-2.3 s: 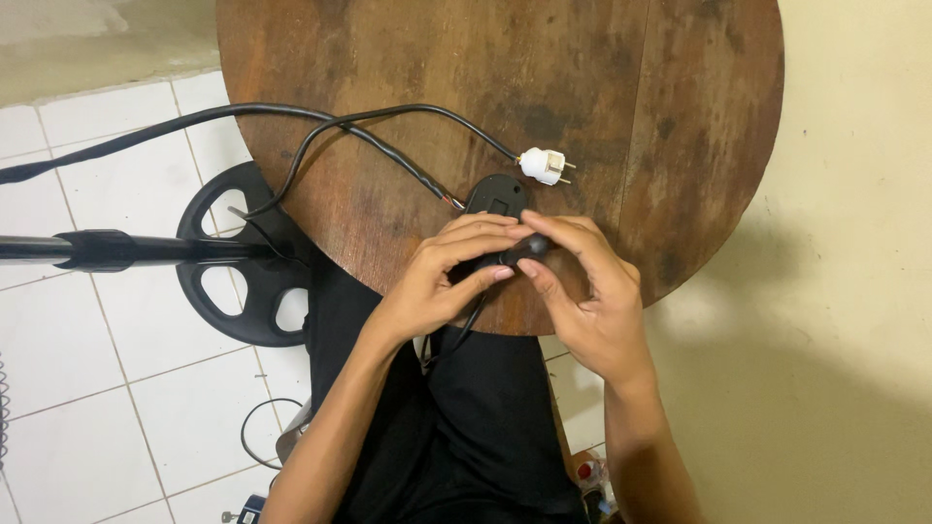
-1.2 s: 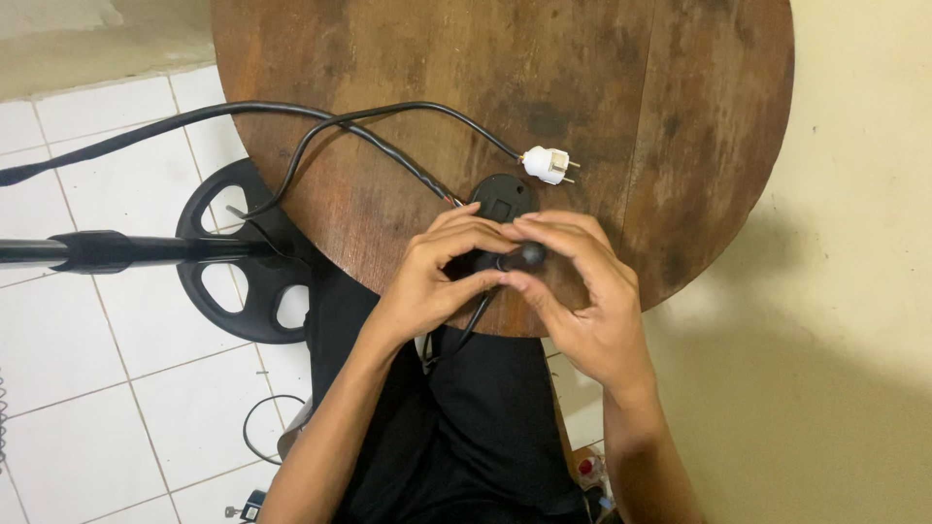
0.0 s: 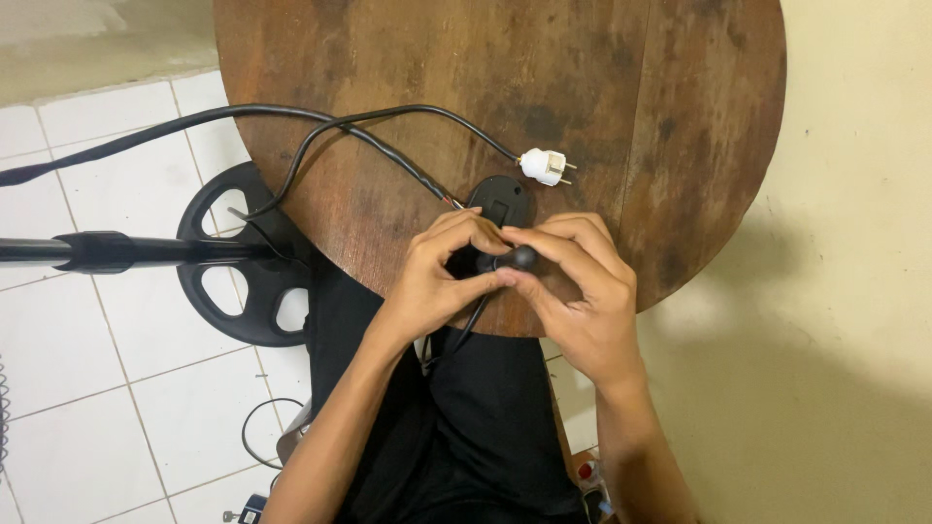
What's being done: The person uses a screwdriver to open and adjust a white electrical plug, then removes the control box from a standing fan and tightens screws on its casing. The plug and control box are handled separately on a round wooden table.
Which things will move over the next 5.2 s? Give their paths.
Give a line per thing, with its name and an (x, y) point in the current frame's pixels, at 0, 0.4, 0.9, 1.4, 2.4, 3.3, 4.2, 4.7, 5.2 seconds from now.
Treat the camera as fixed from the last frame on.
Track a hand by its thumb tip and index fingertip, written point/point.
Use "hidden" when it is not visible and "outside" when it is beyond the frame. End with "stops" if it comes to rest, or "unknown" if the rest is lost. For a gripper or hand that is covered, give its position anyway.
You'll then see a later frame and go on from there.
black fan control box: (489, 223) (491, 224) (488, 225) (495, 231) (498, 206) (482, 234) (440, 256) (455, 251) (453, 249)
black-handled screwdriver: (517, 259) (524, 253) (585, 245) (589, 263) (542, 306) (539, 276) (519, 262) (559, 298) (458, 285)
left hand: (513, 279)/(502, 252) (513, 282)/(511, 252) (499, 283)/(450, 209) (501, 276)/(457, 221) (500, 280)/(550, 234) (482, 269)/(449, 207) (454, 310)/(399, 261) (478, 308)/(419, 258) (477, 307)/(418, 259)
right hand: (498, 280)/(509, 226) (503, 269)/(516, 212) (612, 239)/(641, 202) (622, 227)/(612, 202) (559, 226)/(533, 231) (503, 278)/(508, 251) (467, 242)/(471, 212) (574, 259)/(554, 238) (480, 271)/(480, 283)

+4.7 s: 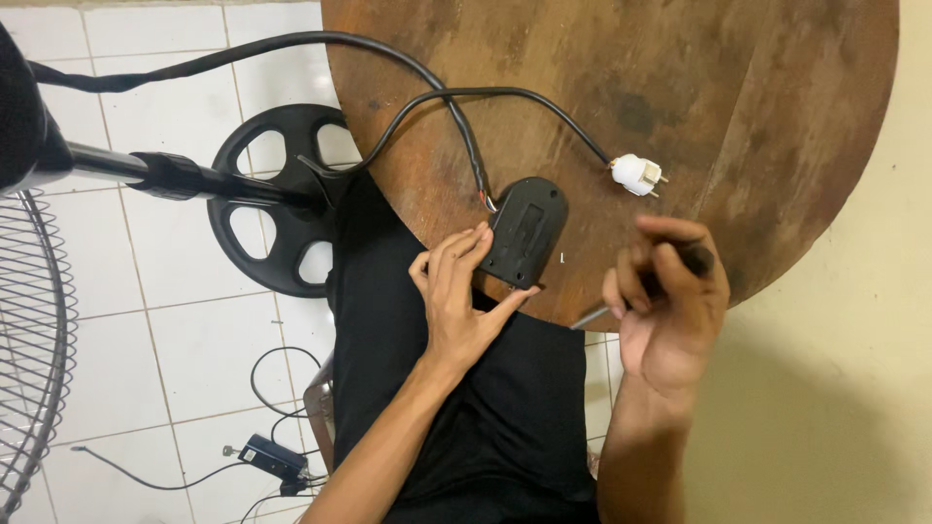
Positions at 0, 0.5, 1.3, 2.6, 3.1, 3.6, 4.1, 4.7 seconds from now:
black-handled screwdriver: (645, 287) (550, 258) (528, 263) (522, 285) (511, 277) (510, 274) (507, 280) (515, 278)
left hand: (533, 292)/(487, 233) (530, 291)/(483, 234) (532, 292)/(483, 231) (512, 274)/(513, 242) (519, 289)/(512, 243) (516, 289)/(516, 242) (508, 277)/(515, 238) (505, 275)/(513, 263)
right hand: (670, 250)/(649, 227) (582, 245)/(568, 261) (509, 270)/(508, 259) (506, 295)/(514, 275) (497, 286)/(533, 259) (520, 300)/(529, 275) (512, 322)/(512, 292) (509, 284)/(551, 261)

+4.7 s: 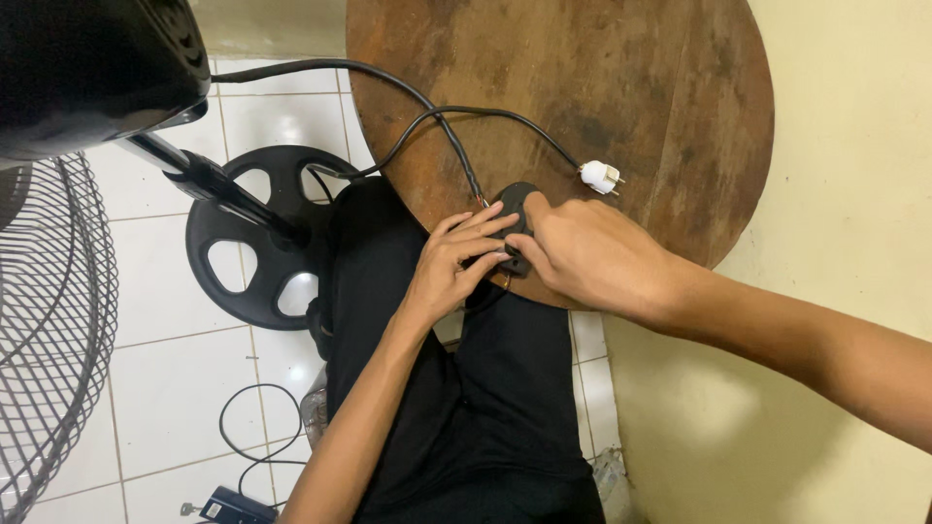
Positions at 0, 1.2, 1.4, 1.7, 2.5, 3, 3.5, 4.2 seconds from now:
right hand: (516, 245)/(548, 228) (524, 253)/(520, 246) (510, 250)/(533, 230) (511, 272)/(504, 221) (512, 268)/(519, 243) (512, 249)/(515, 220) (512, 256)/(524, 213) (499, 253)/(515, 231)

